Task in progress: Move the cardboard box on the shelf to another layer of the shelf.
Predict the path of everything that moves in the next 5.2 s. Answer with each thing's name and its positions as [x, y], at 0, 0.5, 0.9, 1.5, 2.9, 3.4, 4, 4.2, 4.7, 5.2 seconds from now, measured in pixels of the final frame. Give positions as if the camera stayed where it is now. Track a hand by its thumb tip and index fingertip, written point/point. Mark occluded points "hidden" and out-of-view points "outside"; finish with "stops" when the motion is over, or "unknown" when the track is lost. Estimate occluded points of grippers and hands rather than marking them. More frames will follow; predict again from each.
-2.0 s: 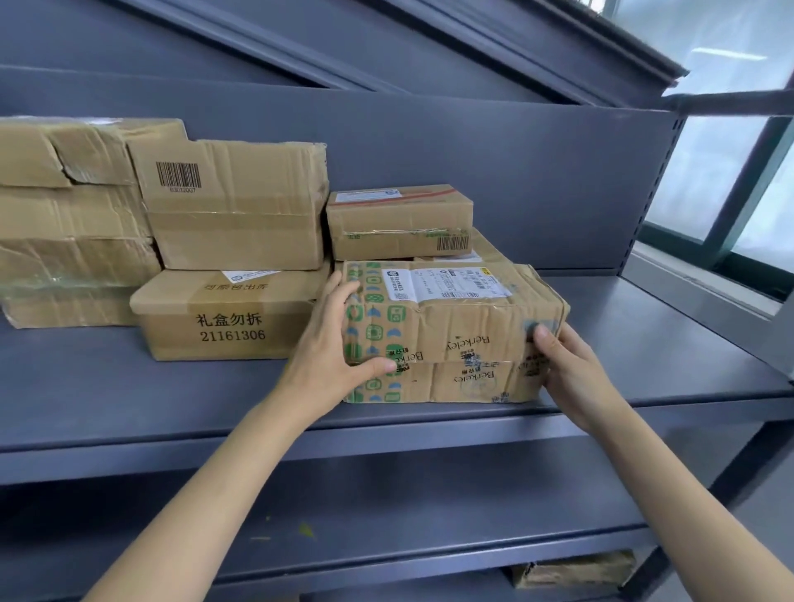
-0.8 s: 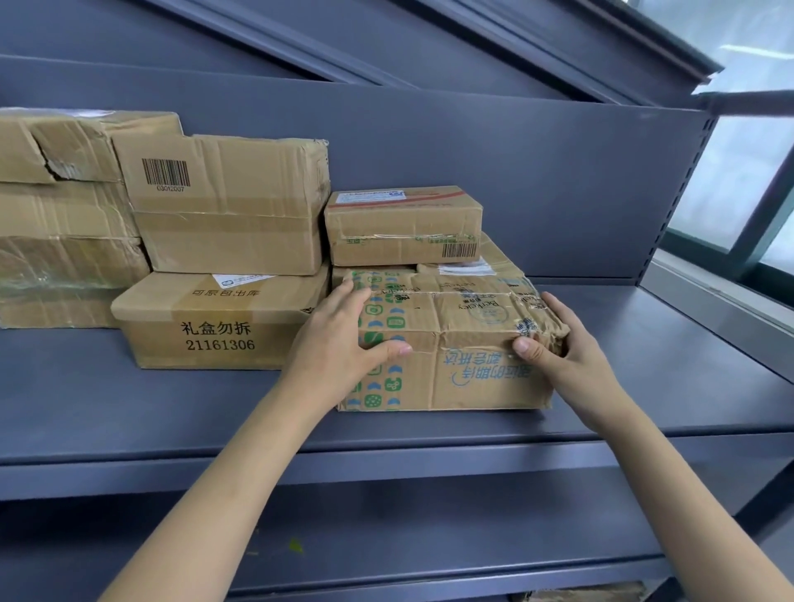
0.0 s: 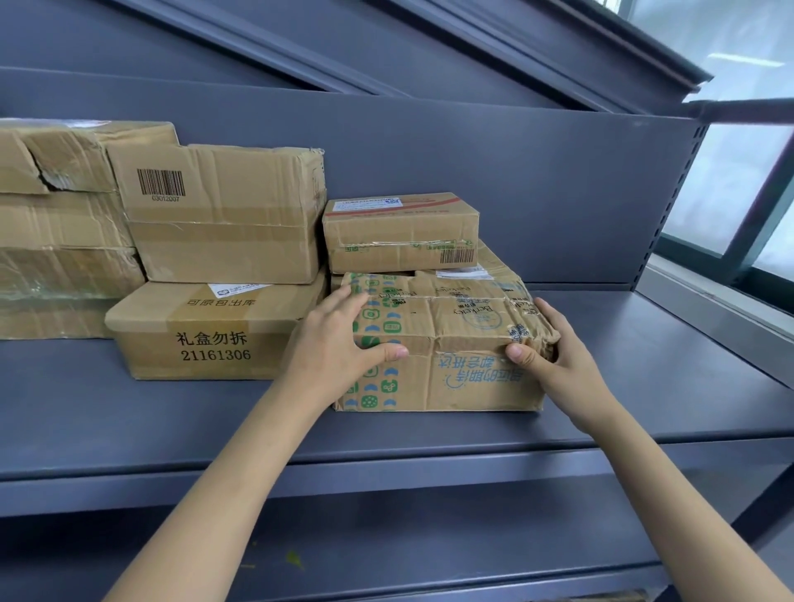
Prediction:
cardboard box with green and blue print: [440, 344] [450, 353] [452, 355] [425, 283] outside [195, 24] [218, 78] [221, 80] stops
left hand: [410, 344]/[366, 278] [419, 365]/[365, 337] [409, 369]/[362, 292] [323, 326]/[264, 222] outside [152, 90]/outside [184, 121]/outside [180, 119]/outside [82, 104]/[106, 127] [61, 111]/[69, 88]
right hand: [502, 351]/[528, 295] [529, 364]/[534, 298] [508, 347]/[539, 302] [553, 299]/[558, 219] outside [298, 77]/[316, 20] [306, 129]/[327, 81] [304, 132]/[325, 80] [304, 134]/[322, 86] [301, 121]/[344, 67]

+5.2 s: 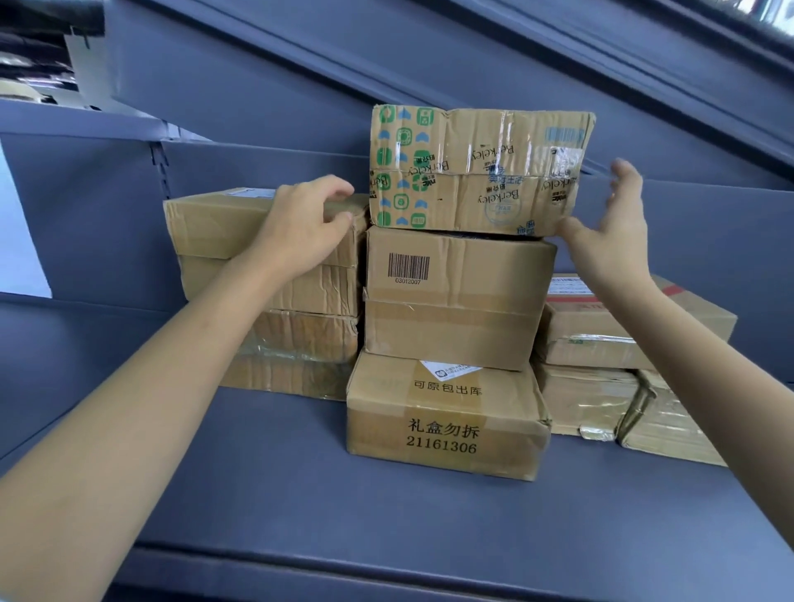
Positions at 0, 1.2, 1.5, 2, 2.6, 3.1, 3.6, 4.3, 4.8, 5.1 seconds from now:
right hand: [558, 214]/[612, 162] outside outside outside outside outside outside outside outside outside

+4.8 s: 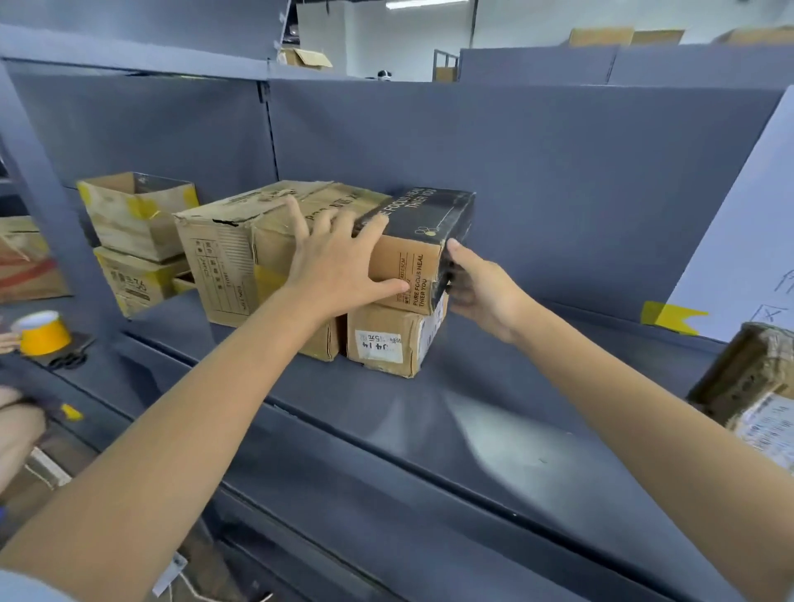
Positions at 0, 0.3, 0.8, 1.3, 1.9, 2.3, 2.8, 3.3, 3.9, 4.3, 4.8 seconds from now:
black Pure Focus box: [419, 245] [460, 245] [562, 313] [539, 352] [536, 357] [548, 363] [537, 361] [541, 365] [638, 327] outside hidden
small brown box with white shipping label: [395, 333] [395, 333] [395, 333] [404, 309] [429, 309] [425, 310] [402, 313] [404, 308] [475, 303] outside hidden
left hand: [409, 278]/[383, 206] [455, 278]/[442, 203] [531, 354]/[526, 299] [431, 341]/[378, 271] [456, 339]/[400, 275] [454, 330]/[445, 294] [420, 291]/[381, 306] [419, 296]/[371, 282] [434, 339]/[446, 312] outside/[764, 333] unknown
right hand: [441, 243]/[423, 261] [494, 230]/[466, 253] [601, 322]/[603, 339] [552, 349]/[563, 349] [564, 356]/[564, 376] [597, 361]/[631, 344] [499, 379]/[601, 344] [513, 388]/[642, 353] [668, 435]/[717, 414] unknown

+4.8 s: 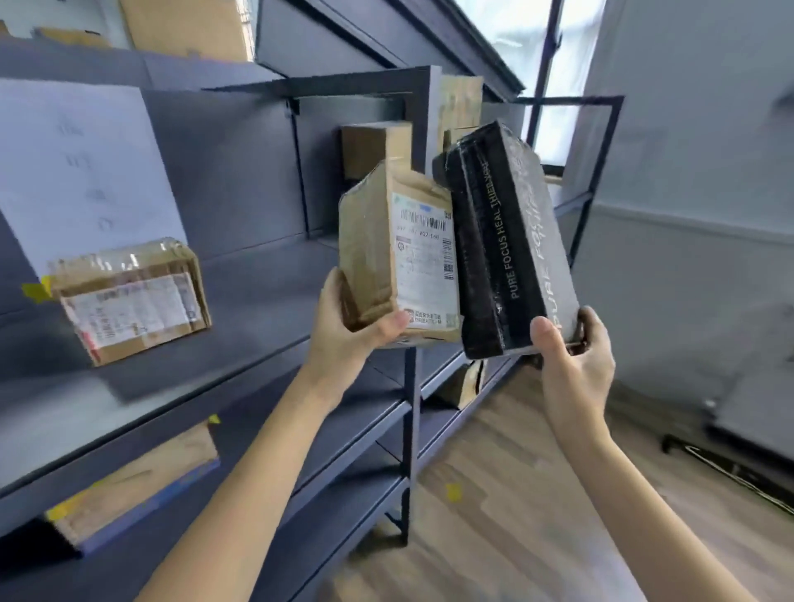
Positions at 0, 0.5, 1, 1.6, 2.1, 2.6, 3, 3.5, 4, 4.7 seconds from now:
black Pure Focus box: [509, 240] [633, 324] [635, 237] [620, 229] [609, 196] [568, 187] [546, 188] [538, 189] stops
small brown box with white shipping label: [399, 254] [542, 303] [558, 228] [579, 214] [588, 180] [552, 169] [540, 174] [552, 176] [555, 186] [539, 191]
left hand: [416, 319]/[378, 268] [547, 334]/[521, 310] [558, 246]/[545, 234] [584, 224]/[565, 220] [599, 185]/[569, 186] [559, 174]/[536, 174] [548, 177]/[521, 178] [555, 175]/[539, 179] [546, 171]/[544, 180] [547, 185]/[526, 178]
right hand: [541, 328]/[577, 298] [666, 364]/[698, 364] [649, 253]/[682, 261] [647, 232]/[659, 239] [640, 196]/[648, 200] [581, 184]/[600, 175] [558, 180]/[579, 169] [568, 169]/[569, 160] [571, 176]/[537, 174] [551, 180]/[520, 178]

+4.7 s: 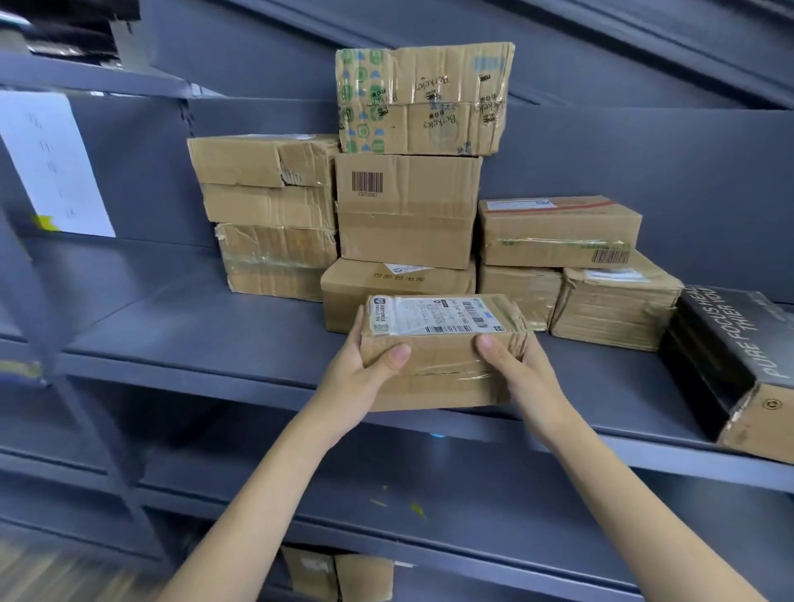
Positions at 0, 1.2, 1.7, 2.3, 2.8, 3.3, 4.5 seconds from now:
black Pure Focus box: [734, 366] [734, 366] [734, 366] [734, 366] [765, 370] outside [557, 340]
small brown box with white shipping label: [440, 350] [387, 243] [385, 244] [391, 246] stops
left hand: [418, 343]/[401, 299] [359, 238]/[337, 214] [359, 245]/[320, 209] [391, 248]/[332, 178] [583, 285]/[595, 238] [709, 367]/[704, 298] [523, 335]/[514, 280]
right hand: [469, 339]/[480, 298] [422, 254]/[450, 220] [417, 257]/[452, 228] [488, 278]/[522, 236] [717, 381]/[781, 348] outside [605, 356]/[641, 300]

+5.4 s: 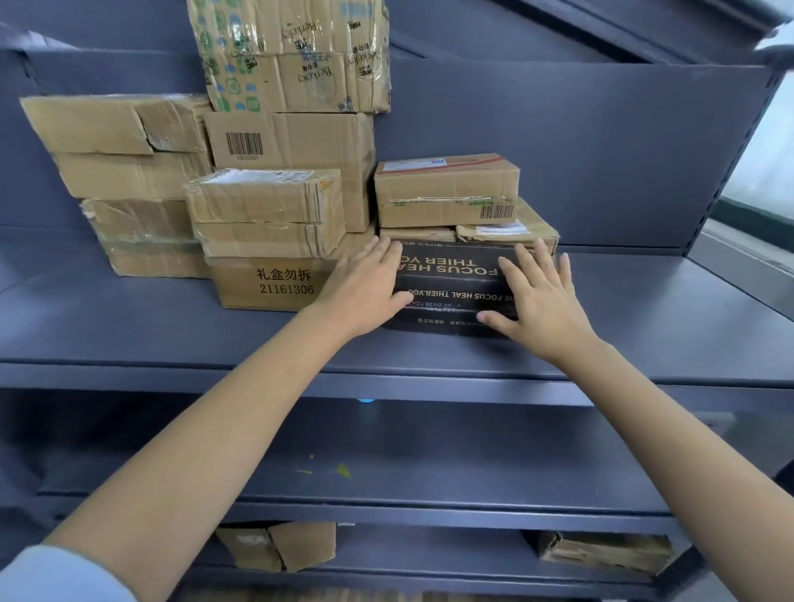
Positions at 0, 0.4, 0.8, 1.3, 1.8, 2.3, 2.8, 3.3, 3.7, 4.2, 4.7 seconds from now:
black Pure Focus box: [453, 288] [471, 278] [471, 278] hidden hidden hidden hidden hidden hidden hidden hidden
left hand: [412, 289]/[396, 233] [319, 323]/[301, 270] outside outside outside outside outside outside outside outside outside
right hand: [479, 311]/[504, 257] [373, 338]/[396, 297] [82, 360]/[93, 292] outside outside outside outside outside outside outside outside

